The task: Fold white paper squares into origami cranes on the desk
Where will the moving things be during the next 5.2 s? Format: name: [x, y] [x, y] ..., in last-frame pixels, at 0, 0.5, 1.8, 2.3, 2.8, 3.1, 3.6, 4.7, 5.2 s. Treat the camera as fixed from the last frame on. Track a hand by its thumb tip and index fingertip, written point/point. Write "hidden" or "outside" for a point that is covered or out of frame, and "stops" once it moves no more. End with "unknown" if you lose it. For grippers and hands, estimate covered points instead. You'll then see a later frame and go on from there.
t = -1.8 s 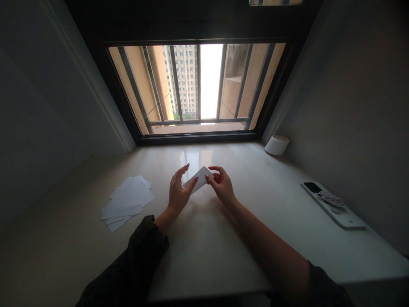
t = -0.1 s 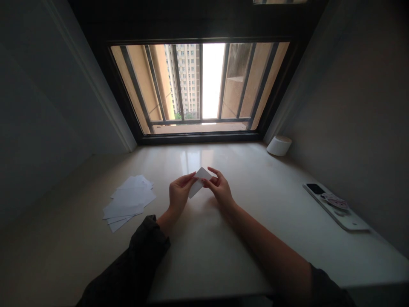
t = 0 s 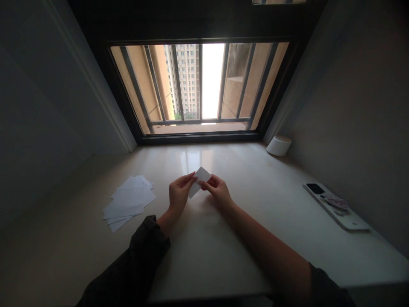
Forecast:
white folded paper square: [201, 180] [201, 181] [201, 179] [202, 178] [202, 181] [202, 179] [203, 169] [201, 171] [196, 173]
left hand: [197, 179]/[194, 173] [198, 179]/[196, 174] [197, 178]/[194, 172] [200, 181]/[199, 179] [200, 184]/[200, 186] [199, 183]/[198, 184] [199, 180]/[191, 172] [184, 171]/[187, 172] [186, 173]/[192, 182]
right hand: [202, 182]/[202, 177] [200, 184]/[199, 188] [204, 179]/[203, 188] [205, 179]/[207, 187] [223, 166]/[220, 171] [207, 179]/[208, 181] [207, 177]/[208, 184] [205, 179]/[205, 185] [204, 180]/[203, 183]

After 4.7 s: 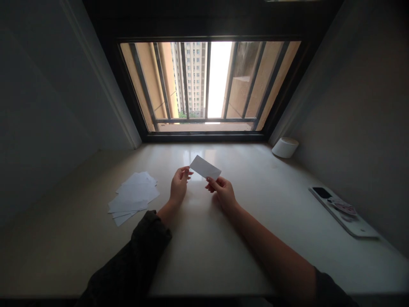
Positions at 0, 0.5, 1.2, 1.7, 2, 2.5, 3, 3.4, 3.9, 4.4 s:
white folded paper square: [205, 169] [200, 171] [200, 178] [204, 173] [204, 174] [204, 174] [201, 173] [203, 172] [205, 177] [204, 179]
left hand: [188, 169]/[191, 170] [190, 171]/[196, 180] [193, 172]/[195, 182] [200, 177]/[202, 174] [202, 178]/[204, 176] [192, 171]/[192, 181] [191, 170]/[193, 173] [193, 172]/[194, 178] [195, 173]/[194, 164] [201, 177]/[202, 171]
right hand: [209, 178]/[209, 183] [208, 178]/[206, 181] [207, 178]/[204, 178] [207, 178]/[209, 181] [207, 179]/[208, 184] [218, 172]/[218, 176] [217, 176]/[210, 172] [212, 175]/[212, 178] [213, 174]/[216, 169] [210, 177]/[211, 171]

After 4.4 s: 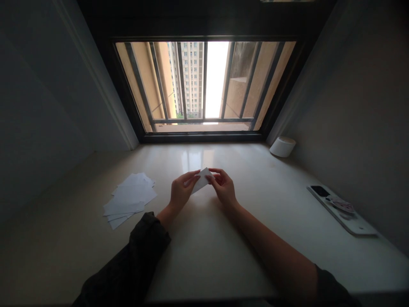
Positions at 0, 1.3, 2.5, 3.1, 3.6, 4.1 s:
left hand: [198, 178]/[200, 172] [199, 178]/[198, 173] [197, 176]/[195, 171] [203, 180]/[200, 172] [205, 181]/[204, 177] [206, 183]/[205, 178]
right hand: [208, 177]/[209, 171] [211, 175]/[211, 170] [202, 182]/[204, 188] [207, 178]/[208, 185] [209, 177]/[210, 182] [217, 171]/[216, 177]

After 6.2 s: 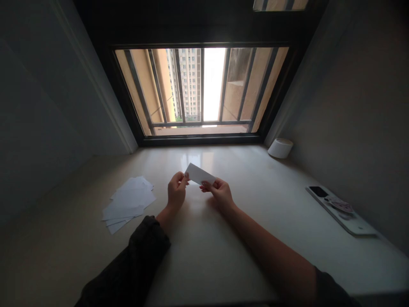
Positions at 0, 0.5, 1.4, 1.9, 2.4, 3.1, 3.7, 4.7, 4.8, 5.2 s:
white folded paper square: [199, 176] [200, 175] [196, 176] [184, 165] [190, 176] [197, 178] [200, 179] [193, 184] [196, 186] [200, 181]
left hand: [188, 174]/[188, 182] [187, 174]/[191, 182] [193, 178]/[191, 182] [179, 165]/[177, 170] [188, 178]/[184, 176] [194, 180]/[185, 167] [191, 180]/[188, 178] [186, 174]/[189, 180] [186, 174]/[190, 181] [192, 180]/[194, 183]
right hand: [204, 182]/[204, 180] [207, 178]/[209, 173] [211, 178]/[218, 167] outside [186, 204]/[183, 193] [205, 176]/[206, 176] [208, 173]/[209, 176] [204, 183]/[202, 177] [205, 185]/[203, 178] [212, 177]/[211, 172]

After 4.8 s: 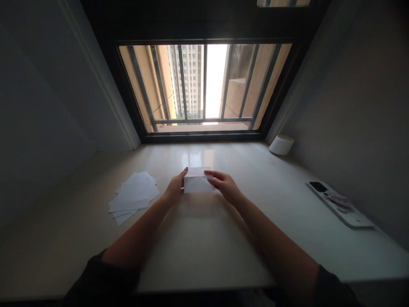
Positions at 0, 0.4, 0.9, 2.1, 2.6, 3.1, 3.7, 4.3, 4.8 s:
left hand: [189, 169]/[193, 176] [195, 174]/[196, 177] [195, 175]/[196, 176] [196, 175]/[196, 174] [196, 176]/[192, 163] [197, 176]/[198, 175] [199, 177]/[200, 173] stops
right hand: [208, 178]/[205, 172] [215, 171]/[214, 167] [214, 173]/[213, 169] [208, 180]/[211, 164] [206, 182]/[208, 165] [205, 183]/[209, 166] [205, 181]/[208, 167] [203, 183]/[202, 172] [202, 184]/[203, 180]

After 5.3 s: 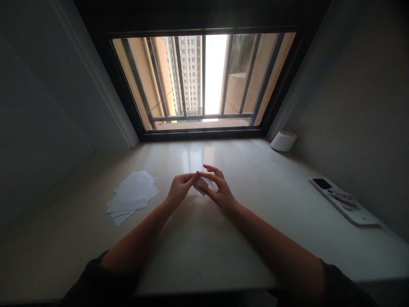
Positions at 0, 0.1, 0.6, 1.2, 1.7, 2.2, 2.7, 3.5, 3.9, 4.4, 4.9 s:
white folded paper square: [203, 183] [203, 183] [199, 176] [205, 177] [205, 178] [204, 180] [206, 184] [204, 179] stops
left hand: [199, 176]/[202, 175] [199, 176]/[203, 175] [194, 172]/[197, 169] [200, 176]/[202, 174] [200, 176]/[202, 175] [201, 177]/[202, 178] [205, 180]/[206, 181] [203, 180]/[203, 180] [205, 182]/[205, 184] stops
right hand: [200, 188]/[199, 173] [199, 188]/[198, 173] [204, 181]/[204, 180] [210, 175]/[208, 169] [210, 175]/[208, 169] [209, 176]/[206, 170] [207, 177]/[205, 172] [205, 179]/[204, 182] [207, 180]/[208, 184] [210, 175]/[207, 179] [211, 174]/[209, 177]

